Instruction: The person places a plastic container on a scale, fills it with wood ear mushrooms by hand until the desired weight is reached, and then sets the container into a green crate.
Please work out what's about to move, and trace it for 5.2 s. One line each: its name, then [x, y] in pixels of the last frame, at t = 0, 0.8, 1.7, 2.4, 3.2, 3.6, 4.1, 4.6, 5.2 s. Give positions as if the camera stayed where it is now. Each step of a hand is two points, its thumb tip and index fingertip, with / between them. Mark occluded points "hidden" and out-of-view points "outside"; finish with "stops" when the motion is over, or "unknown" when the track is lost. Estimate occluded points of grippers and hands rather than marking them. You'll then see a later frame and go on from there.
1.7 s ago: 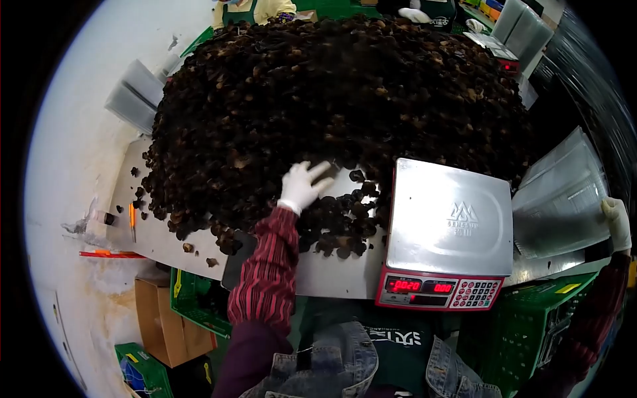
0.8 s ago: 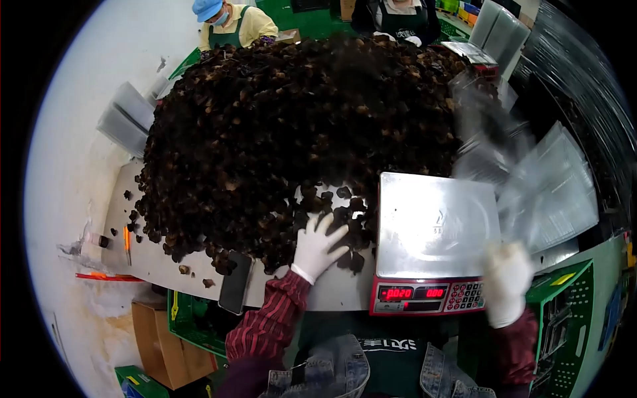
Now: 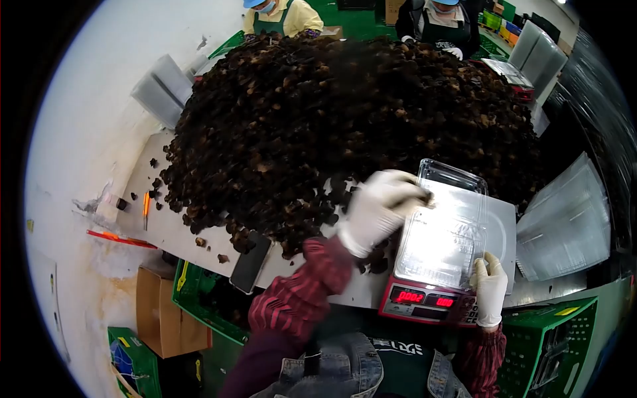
left hand: [411, 209]/[418, 199] [324, 230]/[323, 202] [455, 275]/[468, 260] [303, 230]/[306, 225] [194, 251]/[193, 241] [375, 201]/[381, 191] [362, 229]/[366, 223] [424, 236]/[435, 221] [421, 175]/[418, 147]
right hand: [476, 261]/[480, 253] [494, 263]/[491, 257] [484, 253]/[492, 243] [515, 264]/[515, 256] [513, 270]/[513, 265] [506, 277]/[504, 274] [501, 278]/[497, 275] [499, 280]/[497, 276] [496, 276]/[494, 269]

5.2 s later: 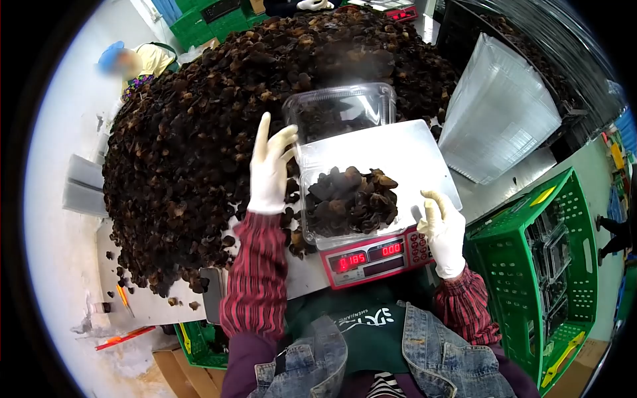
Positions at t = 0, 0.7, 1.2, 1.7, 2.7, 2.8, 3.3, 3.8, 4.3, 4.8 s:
clear plastic clamshell container: [345, 174] [353, 202] [389, 213] [588, 268] hidden hidden hidden hidden hidden hidden
clear plastic clamshell container: hidden hidden hidden hidden [487, 103] [486, 104] [487, 107] [396, 99] [354, 179] [342, 173]
portion of wood ear mushrooms: [351, 202] [363, 203] [398, 219] [588, 270] hidden hidden hidden hidden hidden hidden
left hand: [286, 146]/[276, 121] [324, 242]/[312, 236] [374, 251]/[354, 243] [300, 218]/[299, 205] [282, 228]/[281, 215] [271, 217]/[271, 204] [255, 199]/[258, 187] [293, 230]/[280, 205] [256, 205]/[254, 197] [364, 222]/[376, 193]
right hand: [424, 202]/[422, 195] [415, 231]/[415, 205] [469, 285]/[486, 242] [585, 296]/[584, 293] [543, 101]/[546, 109] [541, 99]/[547, 112] [549, 96]/[549, 108] [442, 175]/[441, 174] [412, 203]/[422, 181] [395, 190]/[395, 177]

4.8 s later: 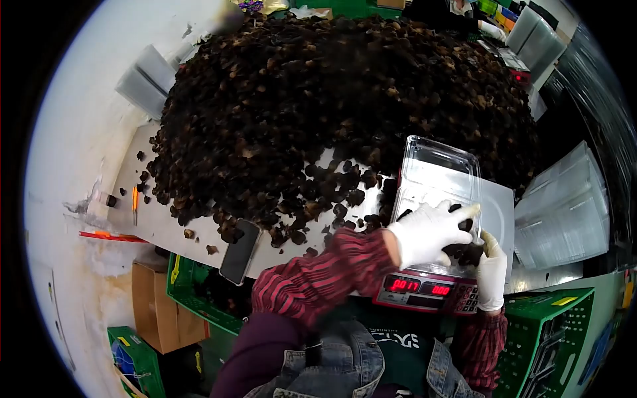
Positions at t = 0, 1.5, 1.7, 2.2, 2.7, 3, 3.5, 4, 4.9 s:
portion of wood ear mushrooms: [456, 239] [448, 233] [439, 232] stops
left hand: [446, 259]/[469, 240] [449, 267]/[473, 239] [413, 193]/[422, 173] [328, 196]/[329, 192] [433, 208]/[440, 197] [426, 206]/[438, 200] [448, 211]/[460, 188] [181, 252]/[174, 233] [368, 194]/[377, 184]
right hand: [475, 242]/[477, 230] [473, 245]/[478, 229] [490, 250]/[495, 239] [493, 260]/[494, 254] [486, 245]/[491, 234] [453, 214]/[448, 201] [472, 200]/[470, 185] [418, 163]/[418, 159] [529, 241]/[524, 233]

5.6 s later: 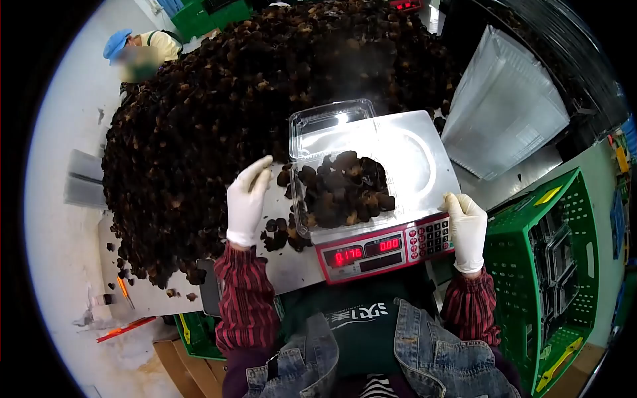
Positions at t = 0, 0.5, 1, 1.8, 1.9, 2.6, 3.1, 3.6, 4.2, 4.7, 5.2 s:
clear plastic clamshell container: [339, 173] [341, 191] [356, 197] [566, 326] [572, 304] hidden hidden hidden hidden hidden hidden
clear plastic clamshell container: hidden hidden hidden hidden hidden [492, 101] [492, 103] [500, 102] [374, 113] [355, 169] [369, 167]
left hand: [268, 171]/[270, 158] [271, 190]/[281, 183] [311, 239]/[297, 227] [274, 222]/[277, 213] [274, 227]/[273, 217] [186, 208]/[170, 197] [278, 201]/[279, 189] [202, 192]/[186, 186] [272, 237]/[266, 220] [250, 194]/[249, 189] [169, 302]/[157, 291]
right hand: [449, 194]/[442, 205] [441, 198]/[418, 192] [404, 216]/[396, 200] [559, 309]/[556, 308] [570, 281]/[566, 283] [546, 98]/[548, 104] [550, 92]/[557, 107] [564, 83]/[560, 91] [421, 196]/[411, 188] [419, 202]/[423, 194] [428, 191]/[433, 187]

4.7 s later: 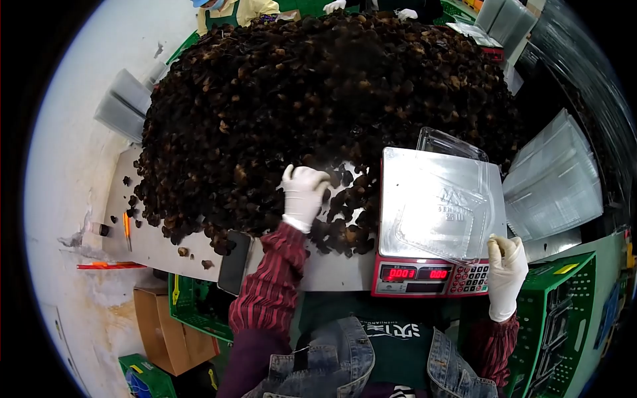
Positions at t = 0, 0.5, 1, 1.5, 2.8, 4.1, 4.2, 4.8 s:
clear plastic clamshell container: [445, 199] [444, 199] [443, 199] [444, 197] [434, 197] [421, 192] stops
portion of wood ear mushrooms: hidden hidden hidden hidden hidden [417, 215] [417, 215] [432, 212]
left hand: [322, 184]/[323, 179] [180, 261]/[172, 246] [358, 204]/[361, 191] [342, 190]/[337, 169] [343, 168]/[342, 161] [343, 168]/[339, 154] [385, 179]/[387, 161] [440, 235]/[450, 208]
right hand: [489, 244]/[494, 239] [489, 237]/[492, 234] [489, 243]/[490, 240] [488, 239]/[488, 237] [475, 227]/[478, 219] [465, 222]/[469, 216] [465, 221]/[468, 215] [458, 218]/[465, 200]

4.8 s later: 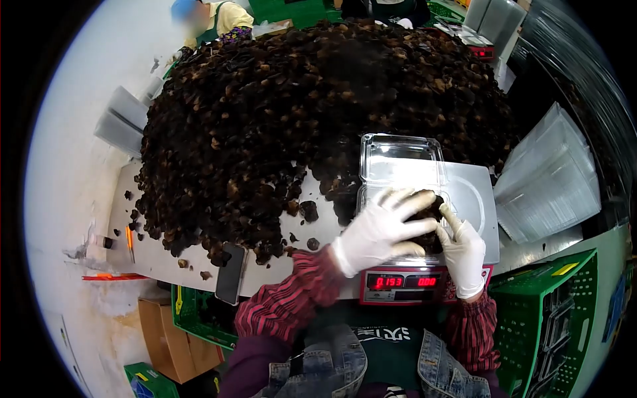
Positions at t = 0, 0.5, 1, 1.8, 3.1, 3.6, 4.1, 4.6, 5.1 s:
clear plastic clamshell container: [401, 199] [406, 206] [406, 206] [402, 199] [571, 313] [551, 308] hidden hidden hidden
clear plastic clamshell container: hidden hidden hidden hidden hidden hidden [544, 177] [545, 174] [450, 176]
portion of wood ear mushrooms: [413, 221] [414, 226] [414, 226] [414, 226] [579, 315] hidden hidden hidden hidden
left hand: [419, 245]/[429, 217] [296, 218]/[303, 209] [380, 230]/[403, 223] [363, 151]/[349, 121] [383, 265]/[388, 250] [354, 255]/[358, 252] [251, 193]/[237, 174] [350, 224]/[356, 202] [274, 210]/[259, 198]
right hand: [441, 225]/[449, 206] [477, 234]/[479, 226] [467, 240]/[470, 232] [477, 241]/[476, 229] [587, 318]/[586, 311] [581, 272]/[580, 271] [584, 178]/[586, 182] [597, 178]/[603, 186] [467, 248]/[462, 238]

